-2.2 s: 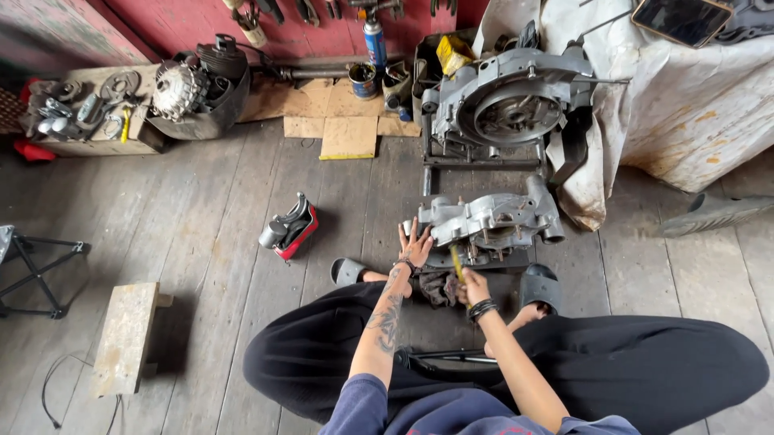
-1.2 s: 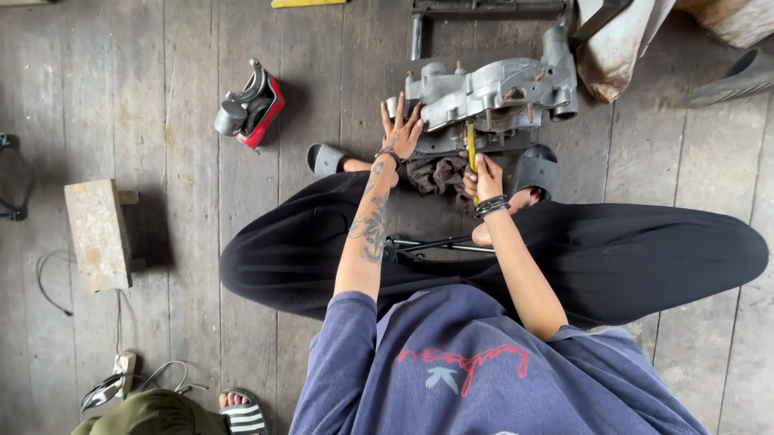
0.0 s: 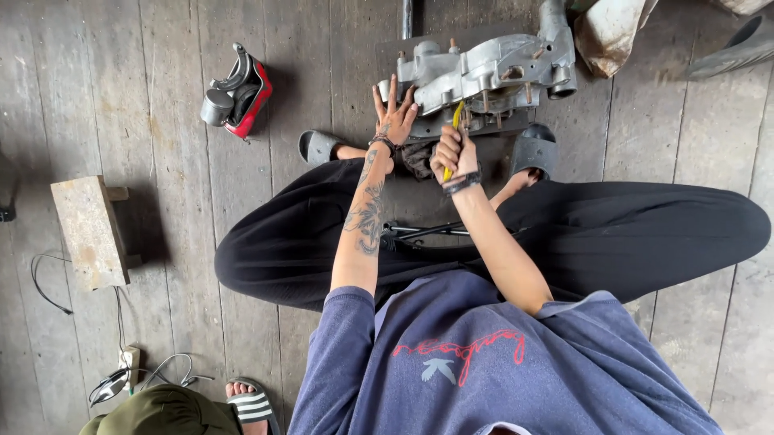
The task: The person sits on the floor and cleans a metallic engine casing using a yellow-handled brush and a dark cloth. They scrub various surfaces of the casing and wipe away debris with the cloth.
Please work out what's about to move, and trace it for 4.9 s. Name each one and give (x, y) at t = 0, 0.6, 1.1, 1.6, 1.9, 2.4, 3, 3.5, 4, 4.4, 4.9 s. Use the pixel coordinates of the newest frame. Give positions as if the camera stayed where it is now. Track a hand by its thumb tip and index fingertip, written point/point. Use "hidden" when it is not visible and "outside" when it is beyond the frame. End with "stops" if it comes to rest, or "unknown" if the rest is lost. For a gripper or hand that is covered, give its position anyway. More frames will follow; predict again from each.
yellow-handled brush: (455, 128) (449, 129) (455, 136) (446, 133) (446, 133) (453, 134) (459, 135) (457, 137) (449, 128) (450, 128) (454, 150)
right hand: (459, 122)/(459, 137) (453, 119)/(457, 133) (462, 132)/(459, 151) (457, 122)/(449, 141) (453, 123)/(448, 142) (460, 130)/(454, 149) (464, 128)/(461, 150) (462, 132)/(459, 155) (454, 115)/(452, 134) (461, 116)/(456, 137) (460, 145)/(460, 164)

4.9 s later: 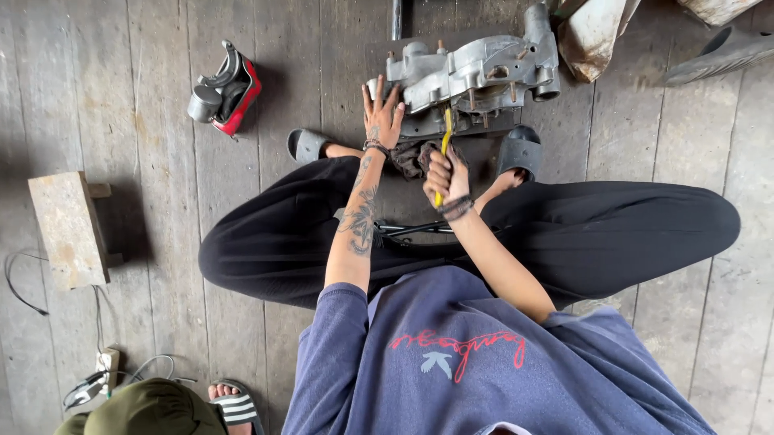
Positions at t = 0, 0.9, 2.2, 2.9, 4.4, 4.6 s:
yellow-handled brush: (444, 150) (573, 126) (456, 138) (561, 64) (521, 50) (521, 57)
dark cloth: (410, 160) (410, 160) (431, 205) (384, 154) stops
left hand: (403, 102)/(399, 83) (421, 165)/(413, 162) (434, 161)/(433, 168) (429, 132)/(431, 134) (452, 113)/(434, 99) (448, 113)/(437, 101)
right hand: (450, 145)/(449, 164) (584, 124)/(566, 147) (452, 157)/(470, 154) (534, 79)/(539, 66) (491, 73)/(511, 51) (492, 76)/(512, 53)

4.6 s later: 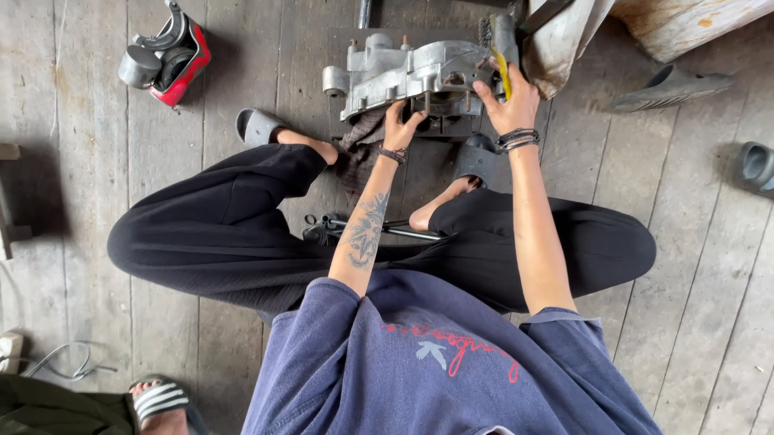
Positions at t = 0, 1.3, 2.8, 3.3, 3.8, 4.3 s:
yellow-handled brush: (501, 63) (501, 61) (505, 61) (500, 60) (501, 62) (538, 83)
dark cloth: (362, 147) (362, 151) (378, 143) (364, 154) (378, 130) (361, 149)
left hand: (420, 111)/(409, 97) (416, 133)/(409, 102) (386, 145)/(388, 139) (414, 110)/(411, 107) (366, 115)/(370, 108) (402, 115)/(394, 104)
right hand: (471, 78)/(492, 58) (473, 78)/(494, 61) (476, 73)/(495, 54) (473, 74)/(492, 55) (476, 76)/(495, 64) (525, 82)/(518, 74)

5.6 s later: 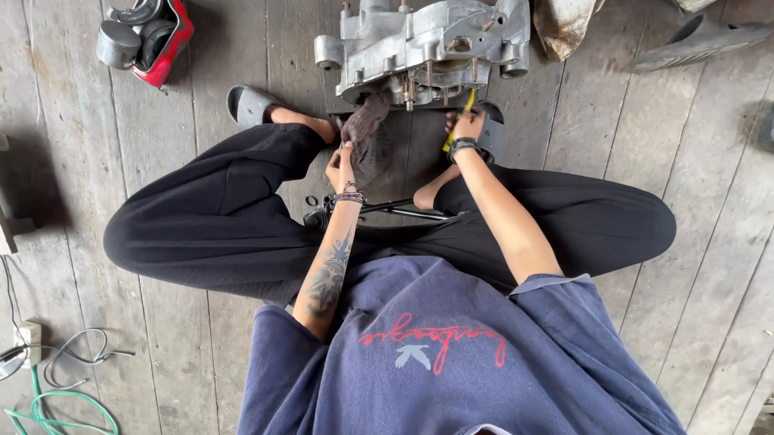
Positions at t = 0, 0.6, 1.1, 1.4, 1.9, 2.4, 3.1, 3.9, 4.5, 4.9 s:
yellow-handled brush: (463, 116) (407, 116) stops
dark cloth: (365, 126) (364, 138) (421, 137) (390, 146) (394, 146) (408, 137) (414, 137) (416, 139) (440, 121) (451, 115)
left hand: (349, 142)/(348, 148) (381, 149)/(379, 152) (410, 113)/(404, 104) (398, 64)/(385, 35) (409, 64)/(400, 33) stops
right hand: (470, 109)/(470, 106) (441, 109)/(441, 119) (450, 115)/(454, 113) (415, 101)/(423, 85) (421, 100)/(419, 84) (475, 99)/(469, 86) (471, 102)/(470, 93) (474, 82)/(477, 74) (523, 65)/(508, 61) (501, 83)/(504, 77)

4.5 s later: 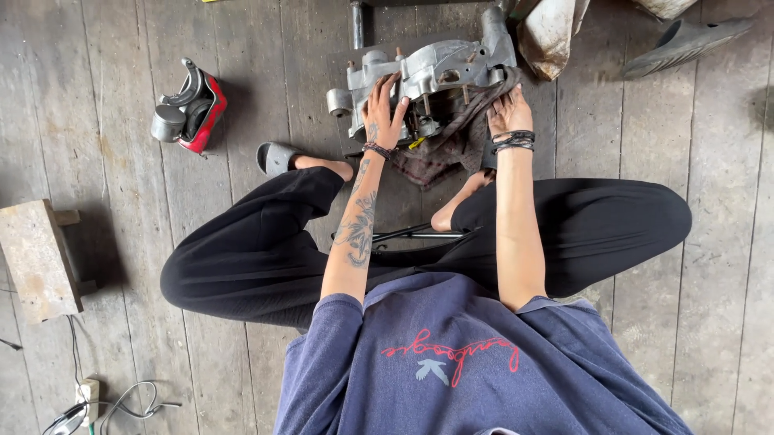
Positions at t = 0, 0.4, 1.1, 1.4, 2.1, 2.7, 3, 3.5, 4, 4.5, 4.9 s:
dark cloth: (450, 145) (458, 138) (458, 129) (458, 131) (466, 126) (474, 112) (473, 93) (487, 90) (458, 89) (470, 132) (384, 77)
left hand: (408, 98)/(397, 75) (409, 98)/(397, 74) (411, 101)/(400, 76) (412, 102)/(400, 78) (413, 102)/(401, 77) (415, 102)/(402, 77) (416, 104)/(402, 79) (415, 104)/(402, 79) (417, 104)/(401, 78) (432, 149)/(428, 126) (398, 89)/(391, 81)
right hand: (520, 84)/(505, 82) (500, 102)/(503, 96) (484, 77)/(523, 47) (485, 88)/(508, 55) (461, 48)/(455, 27) (486, 60)/(493, 47) (474, 57)/(476, 21) (510, 33)/(517, 16) (471, 74)/(445, 54) (485, 118)/(488, 105) (472, 113)/(479, 71)

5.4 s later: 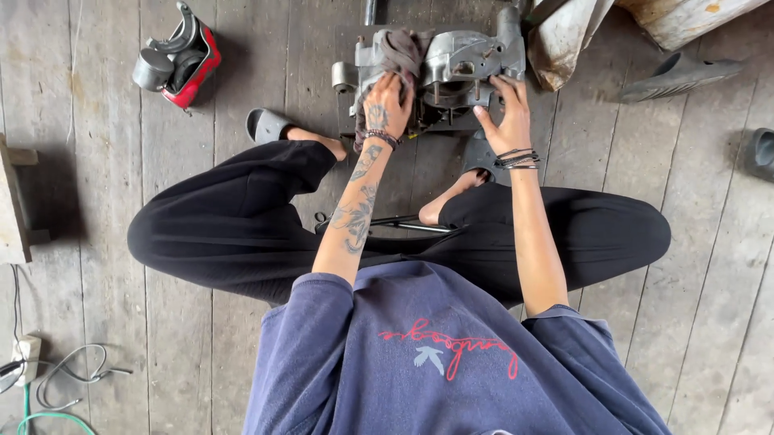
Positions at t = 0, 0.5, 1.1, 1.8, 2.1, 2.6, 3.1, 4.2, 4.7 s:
dark cloth: (397, 63) (399, 66) (381, 92) (387, 96) (376, 95) (373, 126) (372, 132) (369, 131) (374, 96)
left hand: (408, 87)/(401, 79) (418, 78)/(413, 83) (374, 82)/(363, 83) (377, 75)/(368, 81) (341, 82)/(335, 43) (342, 66)/(338, 65) (339, 88)/(339, 100) (346, 75)/(345, 97) (389, 82)/(398, 70)

